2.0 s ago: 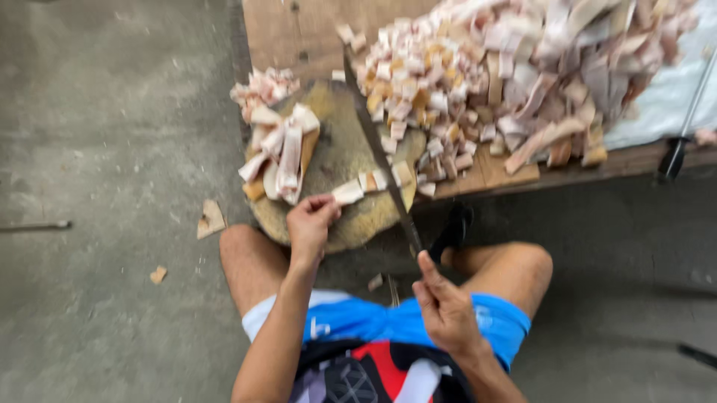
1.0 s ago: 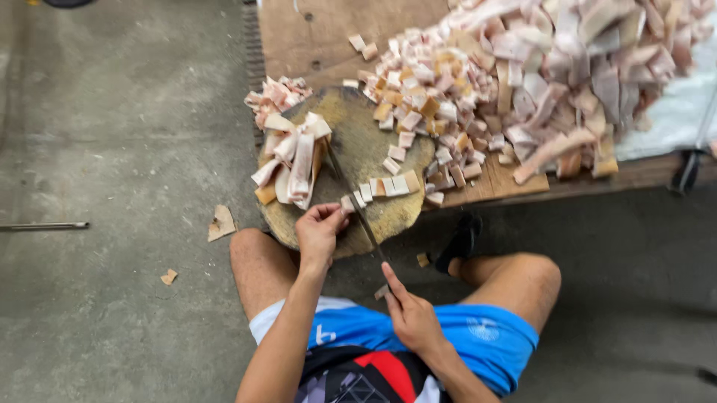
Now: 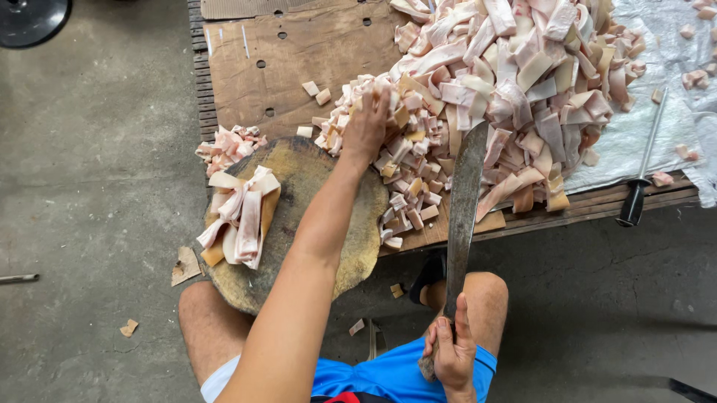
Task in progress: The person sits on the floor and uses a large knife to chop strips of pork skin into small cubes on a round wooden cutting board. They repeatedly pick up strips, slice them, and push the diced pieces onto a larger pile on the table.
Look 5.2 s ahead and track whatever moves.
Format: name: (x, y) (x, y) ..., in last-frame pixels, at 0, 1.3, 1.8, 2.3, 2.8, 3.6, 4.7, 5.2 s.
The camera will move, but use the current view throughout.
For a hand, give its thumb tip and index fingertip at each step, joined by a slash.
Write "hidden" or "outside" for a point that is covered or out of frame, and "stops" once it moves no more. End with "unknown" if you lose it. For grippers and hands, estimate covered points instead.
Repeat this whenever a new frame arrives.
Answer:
large knife: (463, 224) (367, 250) (372, 245) (369, 240) (369, 237) (354, 215) (350, 223) (344, 244)
pale pork skin strip: hidden hidden hidden (259, 210) (302, 230) (334, 239) (328, 234) (327, 244)
long pink pork skin strip: (249, 222) (282, 242) (249, 243) hidden hidden (251, 243) stops
left hand: (384, 112)/(386, 84) (272, 235)/(267, 222) (253, 231)/(254, 219) (266, 230)/(263, 219) (289, 236)/(300, 231) (308, 242)/(307, 233) (312, 240)/(311, 233) (313, 235)/(312, 227)
right hand: (440, 324)/(461, 295) (387, 325)/(394, 289) (391, 325)/(398, 289) (392, 320)/(399, 285) (388, 317)/(396, 283) (392, 344)/(395, 312) (383, 325)/(386, 289) (376, 341)/(379, 305)

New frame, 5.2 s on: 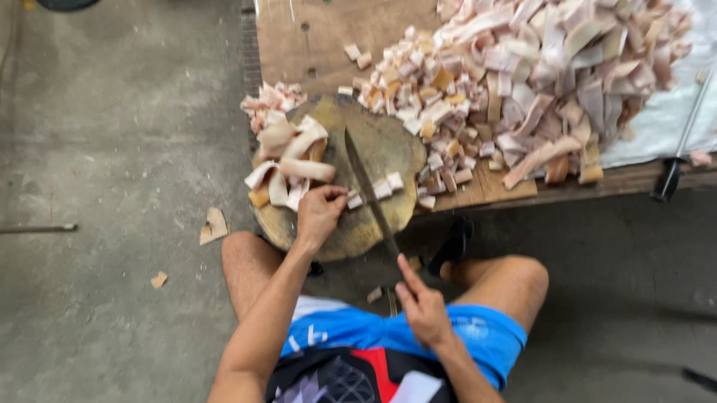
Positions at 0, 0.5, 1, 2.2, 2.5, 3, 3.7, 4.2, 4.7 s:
large knife: (372, 199) (461, 179) (446, 208) (389, 181) (433, 135) (420, 147) (394, 148) (405, 138) (427, 160)
pinkish-white pork skin strip: (304, 139) (304, 139) (317, 124) (369, 184) (362, 182) (364, 185) (362, 190) (357, 187) (373, 186)
left hand: (344, 188)/(342, 182) (400, 139)/(395, 128) (318, 125)/(307, 121) (338, 187)/(335, 180) (333, 188)/(326, 177) (343, 191)/(334, 184) (343, 189)/(340, 186) (344, 190)/(341, 188) (392, 199)/(354, 161)
right hand: (401, 290)/(404, 257) (450, 288)/(469, 255) (457, 262)/(461, 232) (411, 269)/(416, 237) (439, 286)/(462, 262) (439, 281)/(451, 246) (415, 285)/(429, 259) (425, 289)/(443, 257) (438, 277)/(452, 240)

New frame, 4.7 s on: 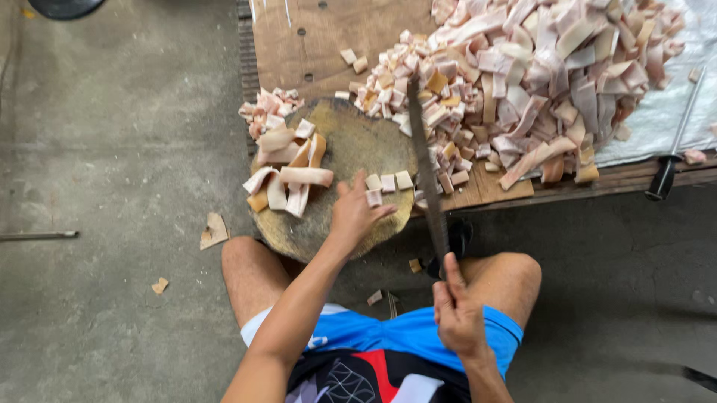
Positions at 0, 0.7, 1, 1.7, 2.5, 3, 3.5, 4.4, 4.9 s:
large knife: (428, 174) (405, 220) (408, 216) (391, 199) (394, 176) (388, 194) (372, 208) (401, 165) (414, 190)
long pink pork skin strip: (307, 177) (333, 166) (330, 143) (366, 202) (355, 201) (352, 209) (350, 214) (349, 214) (370, 192)
left hand: (394, 211)/(358, 174) (326, 163)/(323, 155) (328, 149)/(325, 144) (327, 220)/(332, 213) (329, 219)/(329, 209) (333, 218)/(334, 211) (336, 216)/(336, 209) (340, 213)/(338, 203) (375, 202)/(363, 176)
right hand: (438, 289)/(451, 253) (422, 304)/(428, 272) (426, 298)/(431, 267) (413, 292)/(417, 259) (418, 277)/(424, 246) (409, 282)/(414, 251) (396, 294)/(400, 261) (423, 319)/(440, 286) (427, 298)/(439, 263)

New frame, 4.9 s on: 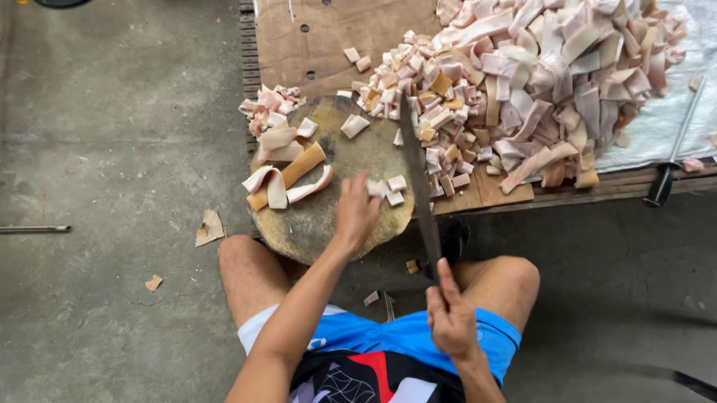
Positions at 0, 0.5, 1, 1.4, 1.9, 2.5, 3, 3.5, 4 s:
large knife: (419, 185) (410, 228) (453, 127) (410, 185) (435, 157) (399, 175) (401, 170) (444, 180) (447, 205)
short pork skin strip: (355, 125) (357, 116) (378, 176) (382, 192) (381, 192) (374, 198) (367, 201) (380, 189) hidden
left hand: (378, 196)/(366, 170) (352, 120)/(349, 111) (377, 167)/(385, 167) (358, 190)/(358, 185) (355, 198)/(355, 196) (355, 200)/(356, 196) (354, 201)/(353, 201) (391, 208)/(367, 185) (389, 107)/(377, 97)
right hand: (431, 294)/(444, 259) (450, 320)/(449, 287) (468, 206)/(473, 176) (425, 278)/(434, 246) (438, 301)/(458, 271) (417, 302)/(430, 274) (419, 309)/(435, 278) (444, 299)/(460, 266) (448, 307)/(460, 274)

